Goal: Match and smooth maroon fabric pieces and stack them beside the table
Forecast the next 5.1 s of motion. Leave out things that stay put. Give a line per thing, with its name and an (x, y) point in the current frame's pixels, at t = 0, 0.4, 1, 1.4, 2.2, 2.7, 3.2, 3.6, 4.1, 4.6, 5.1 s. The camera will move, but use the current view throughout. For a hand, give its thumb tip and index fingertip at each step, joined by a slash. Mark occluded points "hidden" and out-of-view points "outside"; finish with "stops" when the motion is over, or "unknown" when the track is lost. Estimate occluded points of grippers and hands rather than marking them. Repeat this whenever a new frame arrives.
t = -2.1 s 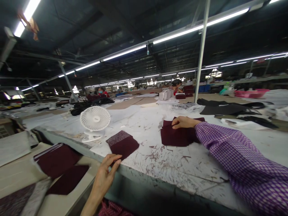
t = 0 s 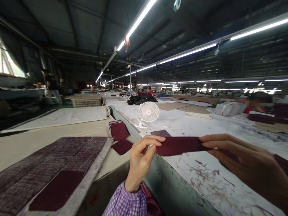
maroon fabric piece: (180, 145) (204, 154) (248, 164) (249, 164) (249, 164) hidden hidden hidden hidden hidden hidden
maroon fabric piece: (161, 134) (161, 134) (161, 134) (167, 138) (167, 139) (166, 139) (145, 128) (136, 128) (157, 142) (182, 167) (187, 175)
left hand: (157, 144)/(161, 146) (169, 145)/(169, 145) (170, 151)/(171, 155) (166, 148)/(167, 150) (169, 146)/(168, 150) (164, 143)/(166, 146) (139, 131)/(139, 132) (138, 133)/(138, 133) (149, 137)/(149, 140) (169, 148)/(168, 144) (181, 154)/(185, 154)
right hand: (213, 152)/(205, 146) (217, 140)/(219, 143) (264, 154)/(265, 156) unknown

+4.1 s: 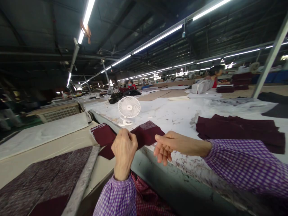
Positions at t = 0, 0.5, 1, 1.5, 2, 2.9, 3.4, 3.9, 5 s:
maroon fabric piece: (139, 137) (164, 155) (172, 159) (173, 159) (172, 158) (174, 159) (173, 160) (173, 158) (214, 130)
left hand: (131, 134)/(132, 137) (153, 138)/(152, 135) (166, 140)/(170, 139) (168, 140)/(172, 143) (163, 142)/(166, 144) (152, 146)/(156, 146) (151, 149)/(156, 149) (146, 152)/(155, 148) (154, 134)/(155, 134)
right hand: (154, 134)/(156, 154) (164, 148)/(160, 142) (180, 140)/(175, 138) (178, 141)/(173, 139) (177, 141)/(169, 141) (174, 143)/(159, 144) (174, 143)/(157, 146) (169, 146)/(159, 138) unknown

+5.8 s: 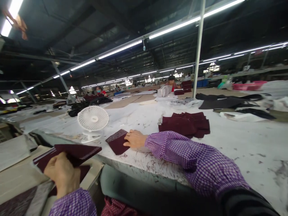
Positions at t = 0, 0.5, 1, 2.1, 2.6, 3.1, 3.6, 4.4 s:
maroon fabric piece: (119, 145) (135, 160) (130, 158) (129, 169) (143, 168) stops
right hand: (124, 145)/(126, 141) (136, 133)/(137, 139) (134, 144)/(132, 143) (139, 156)/(131, 138) (147, 151)/(135, 142) (149, 148)/(146, 149) (150, 150)/(147, 150) (148, 146)/(142, 145)

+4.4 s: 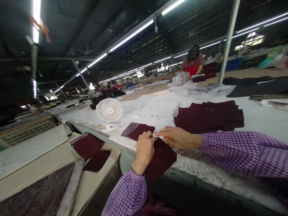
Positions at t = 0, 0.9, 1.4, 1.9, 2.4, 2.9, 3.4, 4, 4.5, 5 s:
maroon fabric piece: (160, 158) (157, 160) (157, 160) (153, 158) (158, 152) (158, 153) (159, 154) (156, 156) (157, 153) (185, 118)
left hand: (155, 139)/(158, 140) (142, 147)/(145, 147) (142, 147)/(145, 147) (139, 148)/(141, 150) (144, 144)/(145, 147) (139, 143)/(142, 143) (141, 147)/(143, 147) (137, 149)/(140, 148) (131, 145)/(134, 145) (150, 141)/(146, 137)
right hand: (163, 138)/(156, 136) (165, 139)/(156, 142) (160, 140)/(148, 145) (150, 143)/(151, 145) (160, 123)/(157, 125) (153, 142)/(147, 141) (153, 143)/(148, 145) (152, 145)/(142, 148) (153, 144)/(143, 137) (181, 110)/(182, 111)

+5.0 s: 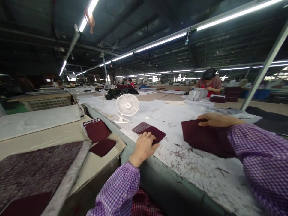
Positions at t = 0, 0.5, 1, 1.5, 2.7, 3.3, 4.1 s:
maroon fabric piece: (150, 131) (150, 137) (149, 135) (148, 135) (104, 135) (160, 148) (166, 157)
left hand: (159, 144)/(156, 140) (142, 141)/(143, 144) (152, 143)/(149, 141) (145, 136)/(145, 139) (110, 134)/(105, 138) (163, 150)/(164, 145) (163, 139)/(166, 140)
right hand: (198, 125)/(198, 127) (165, 131)/(161, 131) (158, 140)/(149, 136) (156, 142)/(155, 141) (155, 143)/(152, 138) (166, 146)/(162, 133) (172, 146)/(169, 145)

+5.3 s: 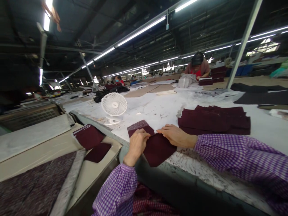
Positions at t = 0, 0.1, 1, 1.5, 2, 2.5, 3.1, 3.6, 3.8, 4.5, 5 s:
maroon fabric piece: (159, 149) (159, 149) (156, 150) (156, 150) (158, 148) (199, 121) (195, 119) stops
maroon fabric piece: (140, 128) (140, 128) (140, 128) (140, 128) (140, 128) (140, 128) (139, 133) (143, 135) (144, 136) (150, 140) (160, 148)
left hand: (149, 136)/(153, 137) (147, 137)/(151, 138) (138, 140)/(140, 137) (137, 140)/(140, 142) (141, 147)/(142, 138) (139, 145)/(141, 143) (139, 139)/(139, 138) unknown
right hand: (164, 135)/(157, 133) (164, 135)/(157, 134) (160, 137)/(147, 138) (156, 135)/(143, 140) (154, 139)/(153, 135) (203, 108)/(201, 107) (150, 134)/(149, 134) (147, 131)/(146, 130) (146, 134)/(145, 131) (155, 140)/(151, 134) (164, 132)/(160, 124)

